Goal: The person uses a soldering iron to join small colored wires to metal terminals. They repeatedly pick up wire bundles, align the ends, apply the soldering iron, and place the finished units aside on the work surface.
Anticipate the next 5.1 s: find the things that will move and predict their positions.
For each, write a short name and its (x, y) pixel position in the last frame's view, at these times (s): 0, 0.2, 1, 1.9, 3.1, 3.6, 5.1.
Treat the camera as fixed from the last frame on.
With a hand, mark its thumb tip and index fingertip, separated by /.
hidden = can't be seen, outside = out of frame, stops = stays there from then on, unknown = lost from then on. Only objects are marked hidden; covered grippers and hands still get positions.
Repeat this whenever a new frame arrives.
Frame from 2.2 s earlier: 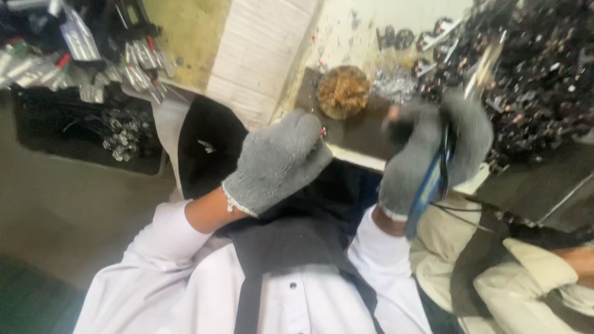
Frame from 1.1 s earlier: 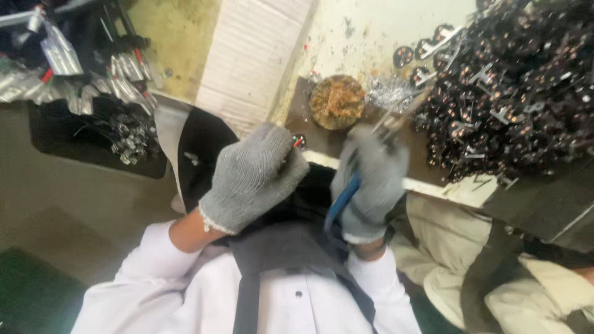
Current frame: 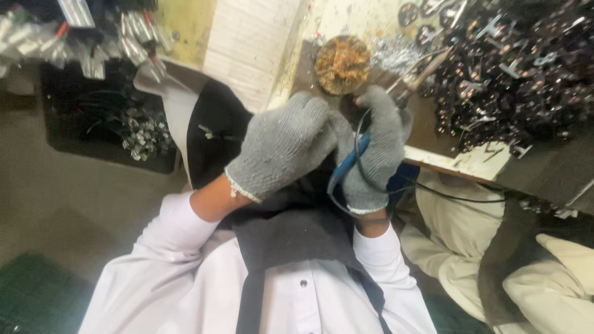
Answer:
blue-handled soldering iron: (379, 119) (378, 118) (375, 122) (491, 158) (386, 132) (387, 156) (400, 118)
black cable with red and green wires: hidden hidden hidden (325, 155) (324, 149) (335, 129) (309, 117)
left hand: (334, 126)/(325, 116) (318, 130)/(313, 109) outside (310, 150)/(315, 149) (331, 135)/(333, 144) (324, 120)/(330, 119) (315, 103)/(305, 102)
right hand: (337, 117)/(379, 93) (340, 109)/(374, 82) (356, 113)/(368, 101) (398, 155)/(422, 131) (342, 140)/(383, 118) (332, 153)/(343, 140) (361, 109)/(388, 100)

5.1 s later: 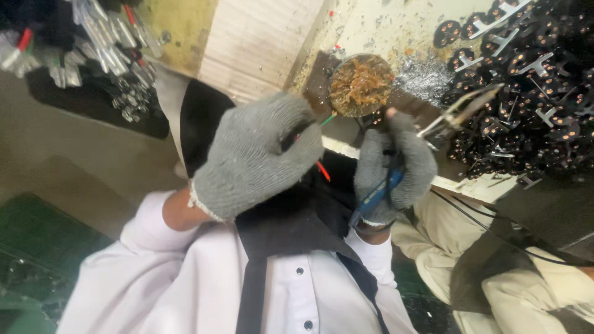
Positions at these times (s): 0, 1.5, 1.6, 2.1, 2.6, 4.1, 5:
blue-handled soldering iron: (413, 153) (392, 191) (387, 191) (407, 194) (395, 192) (536, 265) (402, 204)
black cable with red and green wires: (314, 144) (333, 136) (334, 135) (335, 136) stops
round black terminal: (375, 120) (340, 128) (340, 128) stops
left hand: (322, 131)/(311, 125) (332, 142)/(320, 141) (332, 143)/(320, 142) (335, 147)/(319, 146) (335, 150)/(322, 143) (334, 146)/(322, 144) (332, 152)/(322, 149)
right hand: (372, 132)/(404, 133) (380, 190)/(384, 167) (377, 183)/(379, 168) (392, 186)/(407, 169) (374, 175)/(393, 168) (486, 252)/(489, 215) (386, 175)/(381, 152)

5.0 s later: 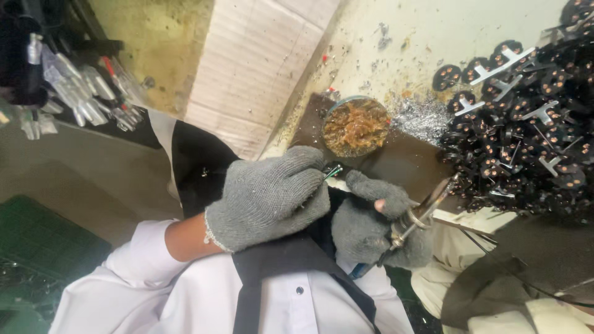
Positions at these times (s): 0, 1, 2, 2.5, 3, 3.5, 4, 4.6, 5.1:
blue-handled soldering iron: (397, 237) (354, 218) (393, 216) (374, 215) (370, 200) (357, 199) (366, 204) (381, 233) (379, 231)
black cable with red and green wires: (328, 175) (326, 185) (341, 202) (334, 190) (331, 157) (338, 174) (317, 172) (317, 179) (318, 178)
round black terminal: (335, 170) (333, 183) hidden hidden hidden hidden (326, 163) (325, 169) (324, 168)
left hand: (323, 188)/(313, 185) (317, 209)/(323, 198) (329, 212)/(327, 204) (327, 207)/(318, 192) (332, 162)/(316, 158) (319, 196)/(319, 181) (325, 191)/(307, 173) (320, 192)/(303, 184) (321, 190)/(306, 180)
right hand: (381, 207)/(376, 180) (341, 210)/(350, 205) (345, 204)/(396, 197) (331, 188)/(370, 180) (329, 169)/(346, 161) (318, 179)/(338, 176) (327, 173)/(342, 167) (365, 216)/(376, 201) (364, 222)/(369, 198)

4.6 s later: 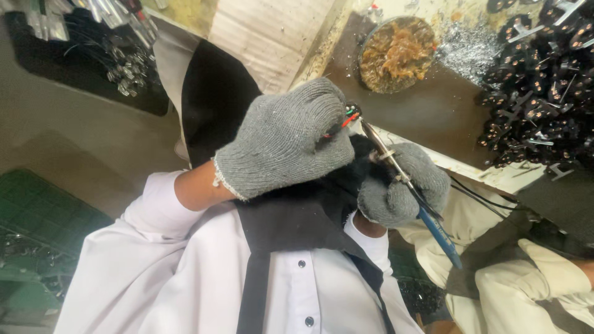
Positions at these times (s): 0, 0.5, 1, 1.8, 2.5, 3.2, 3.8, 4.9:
blue-handled soldering iron: (407, 186) (404, 184) (413, 179) (421, 176) (410, 182) (410, 182) (404, 189) (400, 186)
left hand: (347, 138)/(328, 128) (348, 136)/(331, 124) (346, 139)/(331, 126) (347, 138)/(332, 121) (346, 137)/(328, 123) (346, 139)/(327, 123) (347, 134)/(331, 125) (349, 136)/(336, 115)
right hand: (391, 167)/(401, 154) (390, 172)/(394, 151) (399, 175)/(406, 148) (406, 171)/(412, 146) (397, 174)/(405, 150) (392, 173)/(399, 147) (382, 171)/(389, 153) (382, 168)/(391, 155)

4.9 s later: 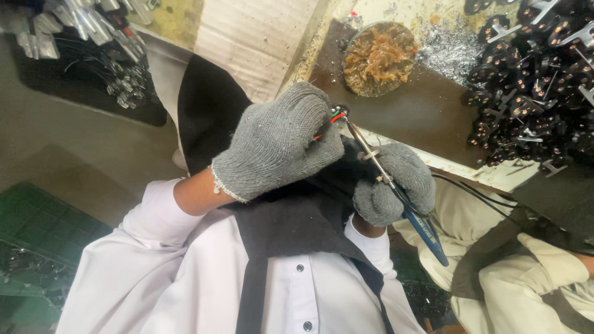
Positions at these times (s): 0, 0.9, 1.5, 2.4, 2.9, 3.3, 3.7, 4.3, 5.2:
blue-handled soldering iron: (394, 187) (398, 183) (398, 181) (483, 96) (433, 137) (433, 144) (360, 156) (500, 105) (455, 136)
black cable with red and green wires: (333, 119) (334, 118) (336, 116) (334, 116) (321, 108) stops
round black terminal: (340, 111) (341, 111) (343, 109) (341, 109) (326, 100) stops
round black terminal: hidden hidden hidden hidden (387, 108) (411, 116) (399, 112) (373, 104) (373, 104)
left hand: (340, 140)/(326, 119) (340, 135)/(326, 118) (343, 135)/(327, 119) (338, 123)/(324, 117) (323, 114)/(308, 112) (329, 111)/(309, 105) (321, 113)/(304, 107) (321, 109)/(304, 107) (325, 118)/(309, 110)
right hand: (374, 170)/(383, 157) (374, 161)/(385, 151) (386, 167)/(392, 148) (470, 47)/(519, 23) (393, 126)/(417, 122) (385, 135)/(396, 118) (360, 131)/(357, 113) (471, 84)/(498, 74) (412, 114)/(469, 118)

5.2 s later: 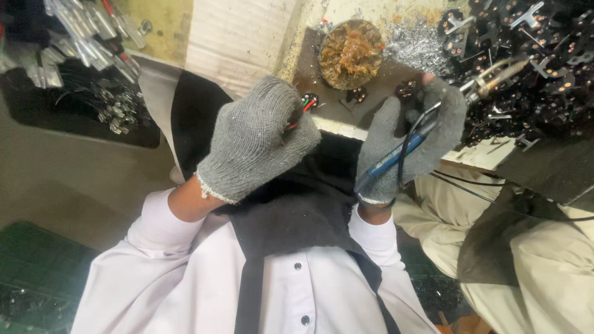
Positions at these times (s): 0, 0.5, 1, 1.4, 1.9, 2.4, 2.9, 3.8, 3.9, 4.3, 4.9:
blue-handled soldering iron: (434, 122) (413, 126) (402, 116) (385, 134) (385, 138) (405, 123) (401, 157) (510, 169) (381, 160) (410, 160) (402, 146)
black cable with red and green wires: (303, 110) (305, 108) (303, 109) (303, 111) (289, 121) hidden hidden hidden hidden hidden hidden
black cable with red and green wires: hidden hidden hidden hidden hidden hidden hidden (306, 146) (316, 148) (337, 146) (330, 139)
round black terminal: (408, 91) (385, 100) (382, 100) (379, 101) (376, 101) (399, 82) stops
left hand: (311, 119)/(295, 113) (310, 115)/(295, 107) (309, 117)/(293, 111) (309, 115)/(295, 112) (283, 134)/(268, 101) outside outside (291, 141)/(296, 137) (301, 148)/(302, 138) (328, 153)/(326, 148) (324, 129)/(327, 141)
right hand: (392, 107)/(444, 104) (370, 107)/(419, 91) (368, 110)/(392, 95) (368, 109)/(375, 104) (370, 115)/(378, 102) (391, 109)/(402, 96) (393, 130)/(400, 124) (387, 154)/(393, 135) (365, 162)/(394, 152) (370, 144)/(410, 135) (354, 162)/(399, 134)

